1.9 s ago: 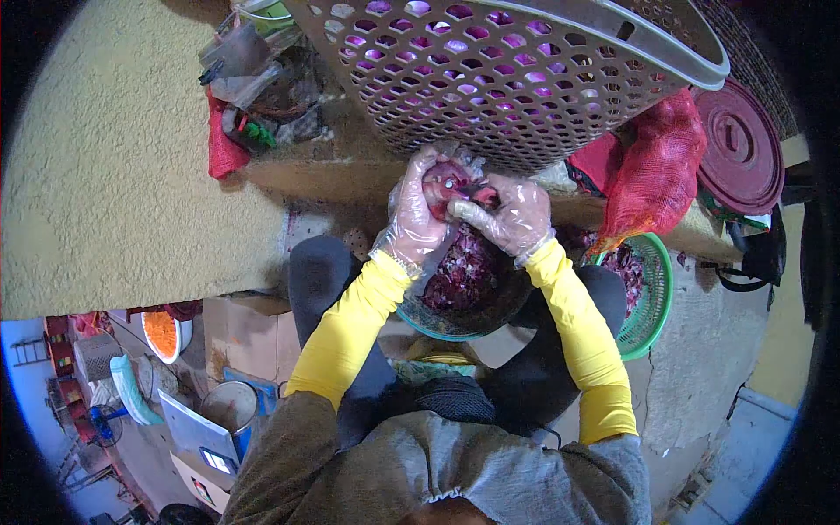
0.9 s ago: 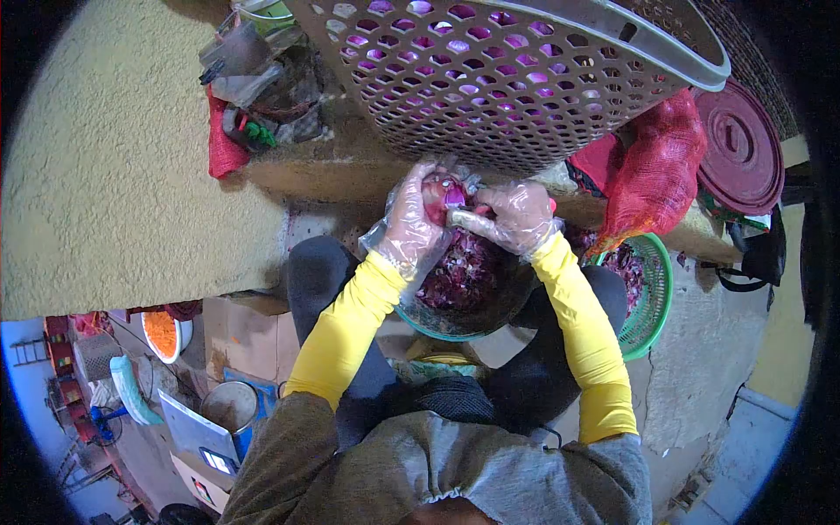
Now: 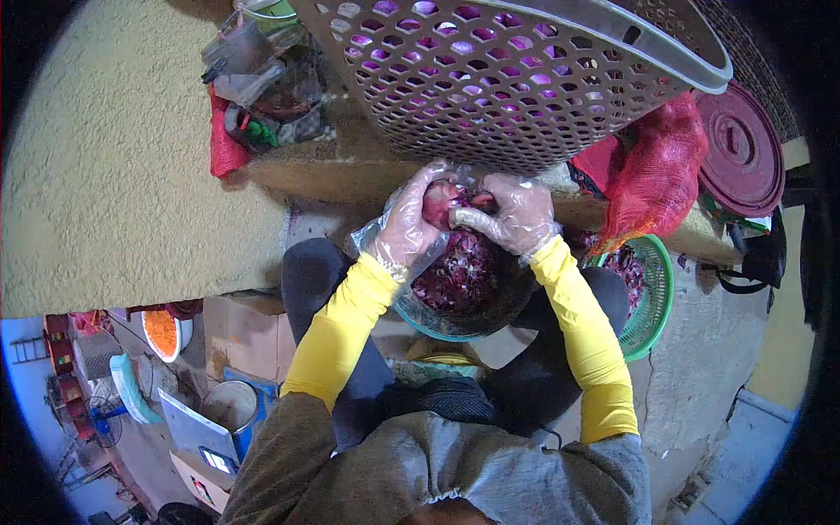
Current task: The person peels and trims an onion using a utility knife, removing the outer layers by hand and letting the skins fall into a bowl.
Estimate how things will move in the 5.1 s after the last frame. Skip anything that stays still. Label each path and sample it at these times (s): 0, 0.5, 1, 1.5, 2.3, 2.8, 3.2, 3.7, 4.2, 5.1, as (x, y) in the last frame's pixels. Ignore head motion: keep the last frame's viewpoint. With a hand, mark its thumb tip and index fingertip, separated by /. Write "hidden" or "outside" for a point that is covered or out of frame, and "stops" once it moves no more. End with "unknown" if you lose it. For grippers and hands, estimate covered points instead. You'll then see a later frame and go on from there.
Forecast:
red onion: (442, 202) (445, 207) (434, 202) (445, 203) (416, 184) (433, 190) (441, 185) (443, 186) (443, 184) (450, 187)
pink-handled utility knife: (482, 201) (478, 219) (469, 249) (480, 246) (469, 239) (476, 206) (477, 195) (479, 202) (478, 195) (483, 196)
left hand: (433, 166)/(449, 168) (437, 174)/(451, 175) (419, 169)/(433, 170) (435, 168)/(456, 177) (392, 158)/(411, 159) (411, 159)/(436, 159) (416, 152)/(451, 153) (416, 151)/(444, 155) (417, 149)/(450, 153) (424, 152)/(454, 154)
right hand: (456, 220)/(480, 197) (454, 236)/(480, 223) (448, 268)/(467, 251) (456, 270)/(471, 254) (450, 260)/(480, 241) (444, 230)/(472, 216) (447, 214)/(473, 210) (451, 207)/(466, 212) (447, 212)/(472, 204) (457, 201)/(475, 203)

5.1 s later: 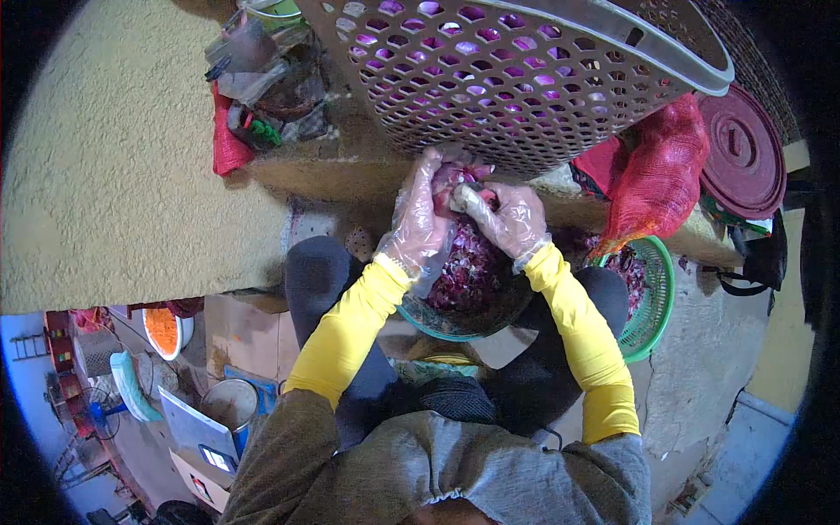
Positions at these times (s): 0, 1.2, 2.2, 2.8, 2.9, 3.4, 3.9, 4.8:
red onion: (453, 186) (448, 195) (443, 195) (442, 195) (442, 191) (422, 178) (432, 182) (443, 190)
pink-handled utility knife: (486, 196) (481, 199) (479, 196) (472, 225) (464, 237) (465, 251) (473, 231) (479, 196)
left hand: (427, 151)/(457, 153) (432, 157)/(450, 166) (421, 154)/(457, 171) (431, 168)/(448, 174) (431, 166)/(448, 170) (397, 157)/(427, 160) (412, 159)/(425, 158) (418, 160)/(442, 165)
right hand: (459, 200)/(478, 202) (452, 210)/(476, 202) (451, 218)/(478, 200) (451, 235)/(475, 228) (443, 252)/(469, 241) (445, 270)/(467, 256) (456, 263)/(480, 234) (448, 214)/(474, 205)

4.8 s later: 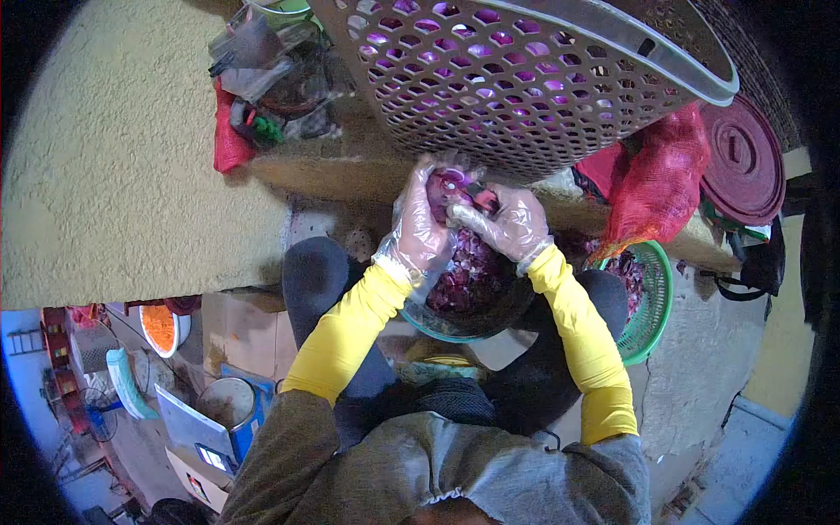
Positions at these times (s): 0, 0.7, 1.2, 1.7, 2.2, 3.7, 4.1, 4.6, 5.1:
pink-handled utility knife: (484, 198) (483, 201) (484, 201) (484, 203) (482, 216) (473, 244) (483, 204) (476, 230) (472, 257)
left hand: (424, 161)/(447, 166) (426, 162)/(451, 165) (424, 160)/(449, 163) (423, 160)/(450, 165) (436, 170)/(452, 175) (425, 167)/(440, 167) (434, 169)/(447, 170) (438, 172)/(451, 172) (414, 162)/(433, 165)
right hand: (453, 216)/(478, 207) (453, 215)/(478, 210) (454, 215)/(478, 211) (457, 213)/(478, 211) (458, 230)/(483, 221) (456, 259)/(483, 241) (455, 229)/(479, 204) (455, 245)/(480, 238) (452, 277)/(473, 263)

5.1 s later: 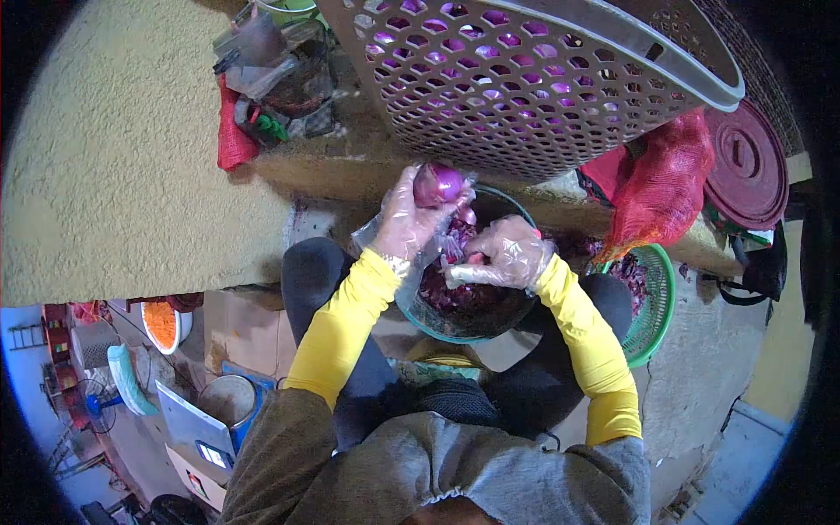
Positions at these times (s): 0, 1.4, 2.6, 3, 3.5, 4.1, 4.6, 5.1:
red onion: (438, 185) (451, 195) (452, 198) (454, 198) (449, 195) (451, 198) (452, 205) (444, 199)
pink-handled utility knife: (475, 259) (487, 201) (486, 204) (486, 206) (486, 217) (489, 201) stops
left hand: (418, 163)/(438, 165) (434, 163)/(458, 170) (435, 163)/(457, 174) (435, 161)/(460, 174) (433, 157)/(457, 166) (435, 160)/(459, 171) (440, 165)/(460, 177) (428, 157)/(448, 168)
right hand: (455, 278)/(476, 264) (456, 221)/(484, 206) (458, 218)/(480, 209) (459, 217)/(479, 211) (459, 234)/(482, 222) (463, 213)/(484, 202) (463, 218)/(478, 217) (459, 228)/(483, 214)

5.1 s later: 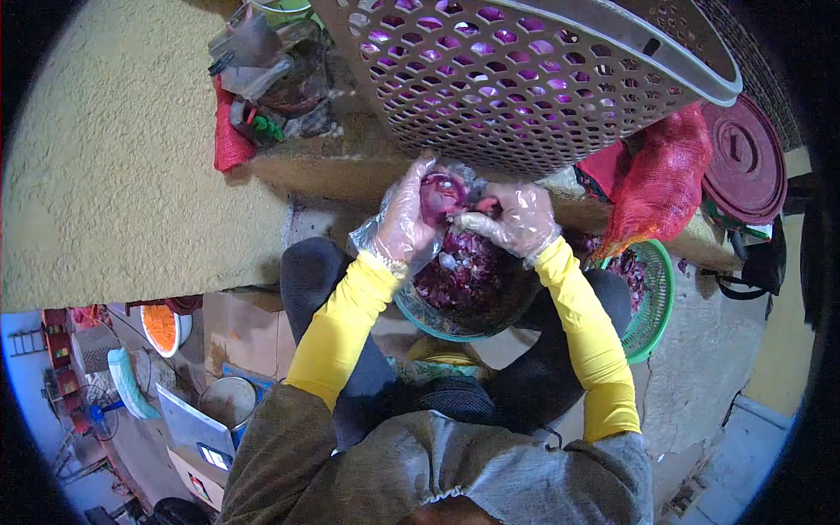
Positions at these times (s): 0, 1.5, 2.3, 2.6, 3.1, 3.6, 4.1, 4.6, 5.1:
pink-handled utility knife: (486, 205) (468, 258) (497, 201) (483, 194) (485, 196) (486, 197) (488, 202) (486, 216) (483, 199)
left hand: (425, 156)/(446, 166) (421, 166)/(441, 172) (424, 166)/(446, 171) (429, 160)/(461, 172) stops
right hand: (458, 227)/(482, 212) (450, 277)/(477, 260) (464, 230)/(495, 210) (453, 216)/(478, 195) (457, 213)/(481, 198) (458, 214)/(480, 195) (461, 213)/(483, 214) (466, 232)/(491, 221) (457, 223)/(483, 202)

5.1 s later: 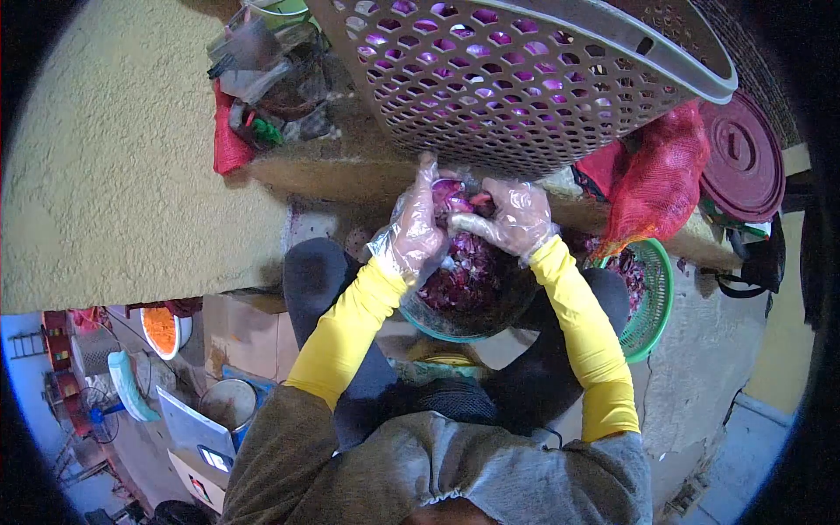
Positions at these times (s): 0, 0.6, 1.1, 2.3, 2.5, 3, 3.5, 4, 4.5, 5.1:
pink-handled utility knife: (480, 199) (478, 229) (480, 237) (487, 197) (481, 200) (479, 201) (481, 208) (479, 236) (482, 200) (475, 222)
left hand: (427, 161)/(460, 177) (439, 169)/(457, 184) (451, 179)/(465, 186) (415, 155)/(449, 163) (402, 152)/(442, 163) (395, 155)/(435, 164) (457, 177)/(456, 179) (424, 152)/(448, 169) (422, 149)/(450, 157) (422, 151)/(442, 165)
right hand: (455, 223)/(480, 203) (459, 239)/(481, 232) (460, 254)/(478, 245) (454, 226)/(487, 202) (450, 222)/(483, 204) (450, 217)/(477, 213) (454, 221)/(480, 218) (457, 258)/(484, 236) (454, 216)/(482, 208) (454, 232)/(479, 227)

